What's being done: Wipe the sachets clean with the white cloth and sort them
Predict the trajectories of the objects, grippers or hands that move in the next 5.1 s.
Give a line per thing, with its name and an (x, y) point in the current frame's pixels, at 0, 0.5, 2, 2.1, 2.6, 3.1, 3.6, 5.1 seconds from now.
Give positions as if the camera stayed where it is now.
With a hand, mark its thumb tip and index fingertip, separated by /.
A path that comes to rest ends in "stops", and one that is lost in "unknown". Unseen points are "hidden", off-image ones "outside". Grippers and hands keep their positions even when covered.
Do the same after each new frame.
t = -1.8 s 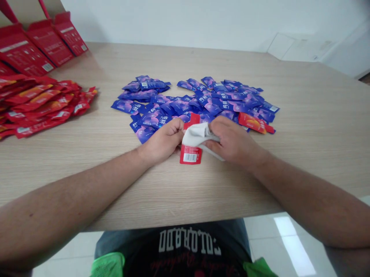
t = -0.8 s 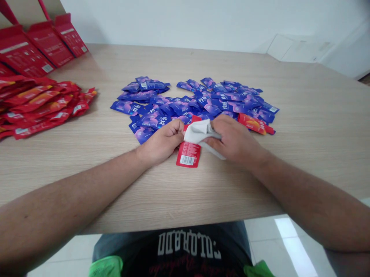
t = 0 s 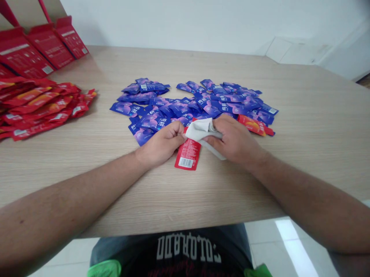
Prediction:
white cloth: (202, 132) (187, 163) (211, 134) (211, 135) (211, 141) (208, 142) (201, 142) (201, 144)
red sachet: (190, 149) (190, 141) (120, 101) (101, 96) hidden hidden hidden hidden
red sachet: (254, 126) (254, 126) (254, 126) (254, 126) (254, 126) (254, 126) (254, 126) (215, 100)
left hand: (191, 137)/(183, 139) (191, 137)/(183, 140) (112, 96)/(110, 100) (87, 93)/(89, 96) outside outside (186, 104)/(190, 103) (208, 96)/(202, 99)
right hand: (201, 144)/(208, 141) (199, 156)/(202, 152) (210, 131)/(219, 132) (210, 133)/(219, 134) (208, 140)/(217, 138) (207, 138)/(213, 138) (198, 142)/(200, 135) (199, 144)/(199, 138)

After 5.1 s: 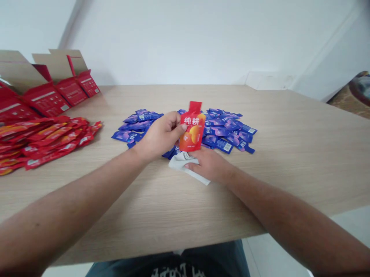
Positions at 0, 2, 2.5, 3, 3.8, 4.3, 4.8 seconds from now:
white cloth: (186, 165) (200, 172) (200, 172) (200, 172) (179, 145) (168, 158) (161, 169)
red sachet: (192, 129) (174, 160) (174, 161) (173, 161) (173, 162) (170, 169) (168, 161)
left hand: (187, 126)/(183, 128) (169, 158)/(164, 160) (169, 159)/(164, 160) (169, 159)/(164, 160) (169, 158)/(165, 162) (169, 164)/(165, 163) (168, 161)/(163, 162)

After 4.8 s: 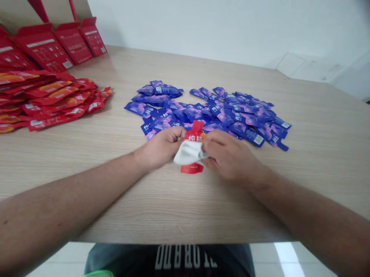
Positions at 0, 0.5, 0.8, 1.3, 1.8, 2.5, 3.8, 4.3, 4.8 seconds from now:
white cloth: (190, 153) (189, 157) (187, 167) (203, 138) (197, 147) (184, 168) (200, 144) (188, 170) (204, 138)
red sachet: (194, 145) (194, 144) (194, 144) (194, 152) (194, 154) (193, 144) (192, 145) (190, 144) (194, 162)
left hand: (195, 145)/(187, 145) (195, 145)/(186, 145) (195, 145)/(186, 145) (195, 145)/(185, 145) (195, 145)/(185, 146) (193, 139)/(185, 144) (190, 135)/(182, 138) (189, 136)/(181, 140) (198, 149)/(195, 149)
right hand: (202, 155)/(202, 153) (202, 155)/(202, 152) (202, 157)/(202, 155) (205, 147)/(208, 144) (205, 148)/(209, 145) (201, 157)/(198, 156) (205, 151)/(209, 148) (201, 162)/(201, 161) (205, 144)/(213, 142)

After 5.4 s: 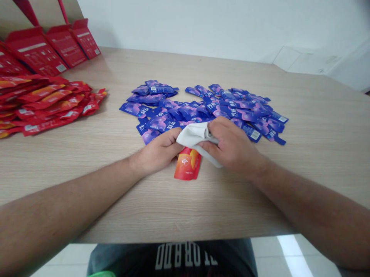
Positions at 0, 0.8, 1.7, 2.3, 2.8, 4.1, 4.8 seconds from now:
white cloth: (195, 137) (221, 129) (211, 148) (201, 137) (191, 157) (197, 149) (203, 133)
red sachet: (188, 159) (186, 148) (196, 153) (196, 158) stops
left hand: (192, 144)/(186, 145) (185, 136)/(181, 139) (192, 139)/(185, 142) (193, 145)/(186, 148) (191, 143)/(184, 146) (190, 145)/(185, 146) (192, 147)/(185, 148)
right hand: (198, 145)/(204, 142) (216, 119)/(211, 114) (202, 144)/(198, 135) (202, 143)/(207, 140) (201, 153)/(204, 153) (202, 152)/(207, 152) (201, 142)/(208, 139)

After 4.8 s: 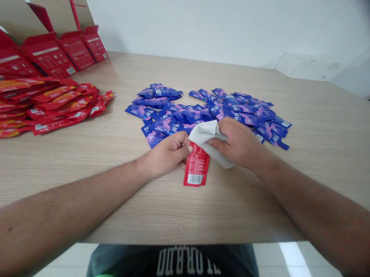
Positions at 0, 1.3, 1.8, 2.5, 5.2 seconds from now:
white cloth: (207, 136) (194, 158) (201, 147) (187, 181) (211, 140)
red sachet: (197, 162) (195, 144) (195, 159) (194, 149) outside
left hand: (197, 149)/(190, 151) (192, 141)/(184, 142) (194, 145)/(186, 146) (193, 143)/(184, 143) (51, 141)/(48, 141)
right hand: (205, 145)/(212, 143) (201, 163)/(202, 160) (204, 152)/(211, 148) (199, 177)/(200, 174) (209, 139)/(214, 136)

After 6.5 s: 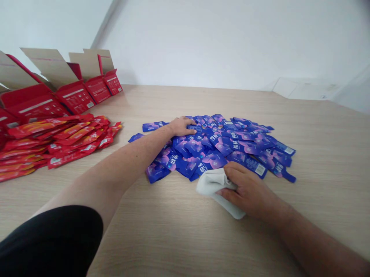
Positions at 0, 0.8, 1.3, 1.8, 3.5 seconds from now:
blue sachet: (138, 138) (138, 138) (138, 138) (150, 147) (145, 169)
left hand: (196, 132)/(196, 124) (165, 127)/(164, 123) (179, 133)/(179, 126) (146, 144)/(156, 134) (152, 150)/(147, 150)

